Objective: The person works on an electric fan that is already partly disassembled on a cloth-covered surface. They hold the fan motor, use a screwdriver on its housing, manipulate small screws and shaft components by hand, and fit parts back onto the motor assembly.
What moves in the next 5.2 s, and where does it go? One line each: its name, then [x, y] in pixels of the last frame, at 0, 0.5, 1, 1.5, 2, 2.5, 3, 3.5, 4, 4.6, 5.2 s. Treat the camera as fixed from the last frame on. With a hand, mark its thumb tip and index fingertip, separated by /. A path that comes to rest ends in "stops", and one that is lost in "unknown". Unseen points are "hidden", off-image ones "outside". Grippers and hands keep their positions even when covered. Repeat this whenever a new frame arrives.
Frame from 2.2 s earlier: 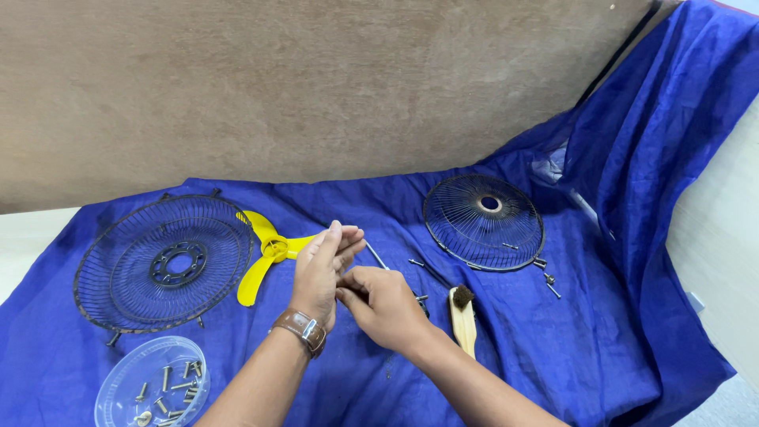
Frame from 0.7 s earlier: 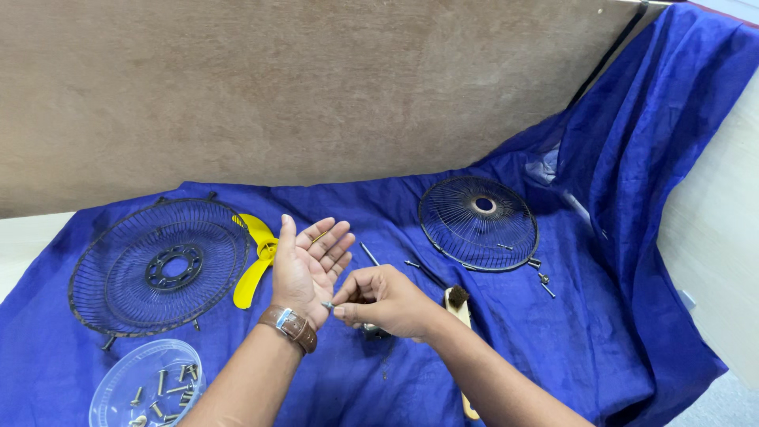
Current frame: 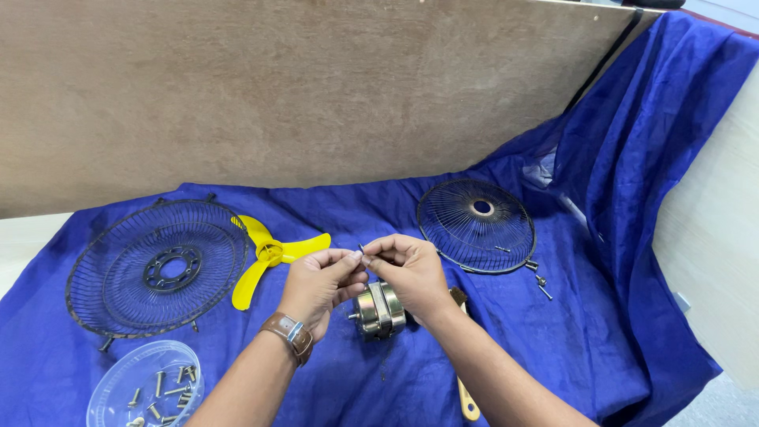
metal fan motor: [378, 311] [378, 311] [378, 311] [378, 311] [380, 317] [376, 317] [357, 283] [354, 287] [351, 297] [353, 295] [353, 288]
small silver screw: [362, 256] [369, 268] [370, 269] [414, 257] [400, 263] stops
left hand: [355, 256]/[359, 259] [361, 273]/[360, 268] [367, 287]/[366, 283] [349, 303]/[338, 283] [363, 321]/[343, 342] [361, 318]/[357, 338] [334, 279]/[333, 290] [339, 317]/[328, 274] [340, 331]/[340, 284] [340, 322]/[336, 277] [336, 309]/[344, 272]
right hand: [369, 260]/[366, 254] [372, 272]/[368, 260] [377, 276]/[375, 273] [419, 270]/[419, 271] [389, 304]/[392, 306] [383, 329]/[395, 326] [364, 317]/[374, 278] [372, 324]/[373, 306] [368, 296]/[364, 286] [439, 261]/[436, 255] [402, 313]/[389, 290]

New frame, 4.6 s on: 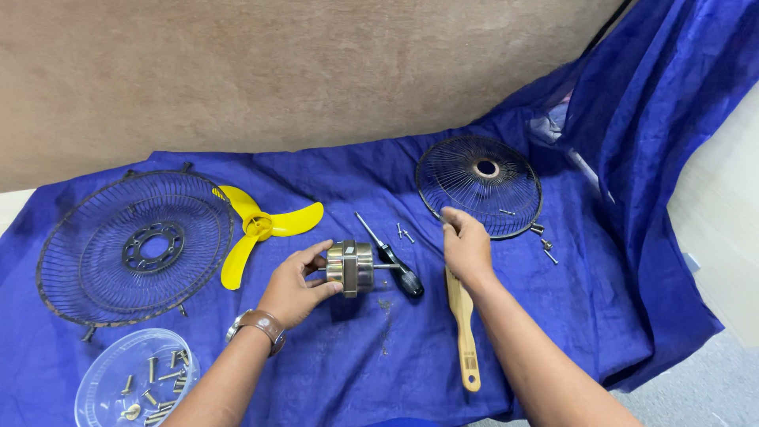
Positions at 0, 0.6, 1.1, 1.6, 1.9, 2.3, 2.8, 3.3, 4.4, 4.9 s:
metal fan motor: [350, 268] [349, 264] [351, 254] stops
black-handled screwdriver: [387, 251] [384, 248] [389, 246] [419, 262] [424, 283] [423, 282] [417, 281] [427, 274] [422, 270] [420, 270]
left hand: [338, 288]/[331, 243] [334, 276]/[340, 238] [362, 274]/[343, 232] [345, 265]/[345, 231] [342, 265]/[348, 229] [341, 263]/[348, 229] [343, 264]/[350, 230] [347, 266]/[351, 229] [349, 267]/[342, 229] [349, 268]/[342, 224]
right hand: [438, 222]/[435, 216] [401, 277]/[387, 253] [398, 266]/[400, 251] [413, 272]/[405, 260] [417, 289]/[405, 277] [410, 290]/[406, 279] [410, 284]/[415, 298] [419, 284]/[430, 274] stops

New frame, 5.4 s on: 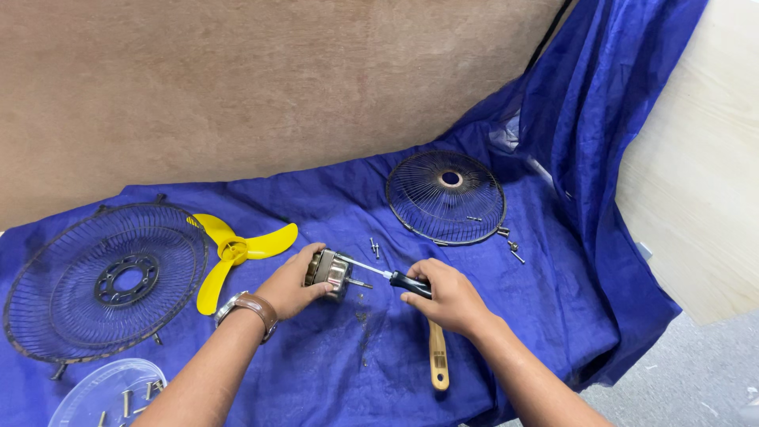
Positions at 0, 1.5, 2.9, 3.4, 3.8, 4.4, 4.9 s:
right hand: [403, 295]/[411, 281] [410, 281]/[406, 266] [403, 280]/[404, 260] [369, 267]/[370, 252] [336, 275]/[339, 253] stops

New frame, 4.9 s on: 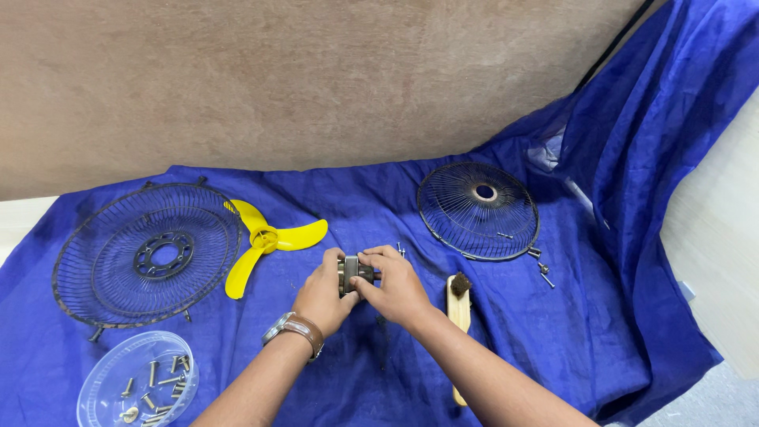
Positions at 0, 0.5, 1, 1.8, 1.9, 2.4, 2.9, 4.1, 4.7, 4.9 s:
left hand: [358, 293]/[340, 254] [358, 293]/[336, 250] [358, 293]/[335, 249] [362, 295]/[341, 256] [361, 295]/[341, 255] [360, 296]/[337, 251] [347, 288]/[330, 256] [341, 272]/[337, 272] stops
right hand: [354, 280]/[358, 257] [354, 280]/[358, 257] [356, 282]/[361, 259] [357, 282]/[361, 257] [357, 282]/[361, 257] [358, 283]/[362, 257] [363, 284]/[364, 259] [360, 294]/[362, 264] [352, 287]/[361, 267] [354, 286]/[358, 268]

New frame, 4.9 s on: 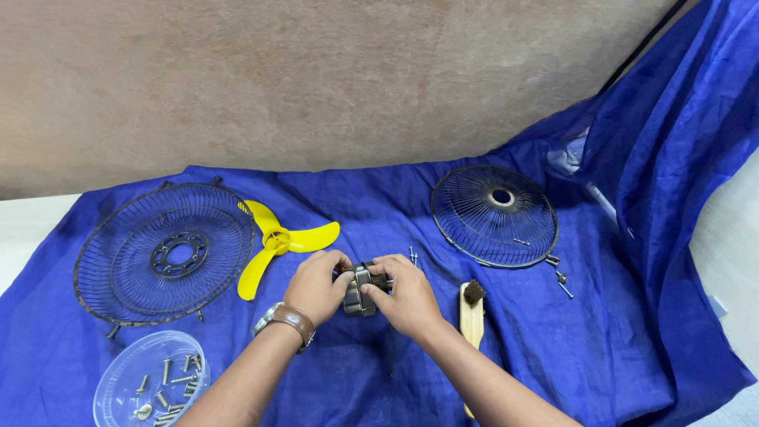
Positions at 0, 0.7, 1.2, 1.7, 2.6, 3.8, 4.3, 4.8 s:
small silver screw: hidden hidden hidden hidden hidden hidden [380, 265] [383, 347]
right hand: [365, 288]/[370, 270] [365, 283]/[370, 267] [367, 283]/[371, 266] [369, 285]/[374, 267] [371, 281]/[374, 267] [376, 267]/[378, 262] [392, 264]/[392, 266] [385, 264]/[383, 259]

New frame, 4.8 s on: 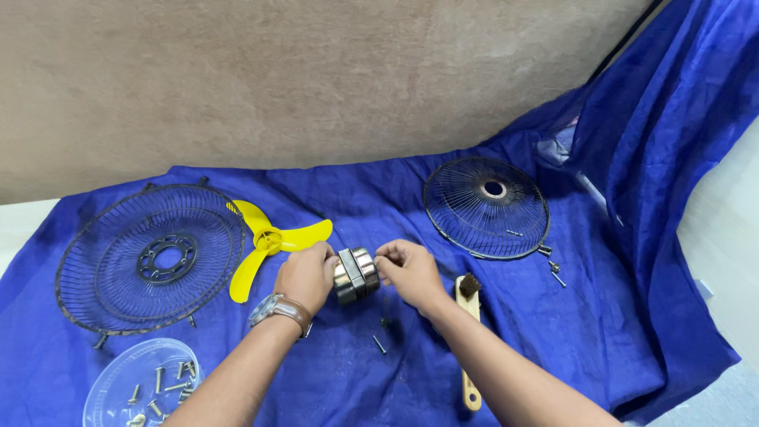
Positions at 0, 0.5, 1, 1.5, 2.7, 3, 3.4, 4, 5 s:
small silver screw: [379, 344] [379, 344] [379, 344] [373, 338] [379, 274] [375, 273] [374, 281] [377, 266] [376, 269]
left hand: [336, 258]/[330, 259] [357, 268]/[354, 261] [361, 325]/[359, 312] [354, 311]/[357, 301] [373, 270]/[378, 268] [368, 271]/[370, 270] [364, 279]/[368, 275] [366, 261]/[368, 259] [367, 269]/[367, 260]
right hand: [378, 259]/[376, 255] [422, 280]/[417, 276] [397, 315]/[396, 308] [381, 340]/[375, 331] [384, 276]/[383, 270] [380, 280]/[384, 267] [377, 287]/[379, 274] [383, 272]/[380, 263] [380, 276]/[379, 267]

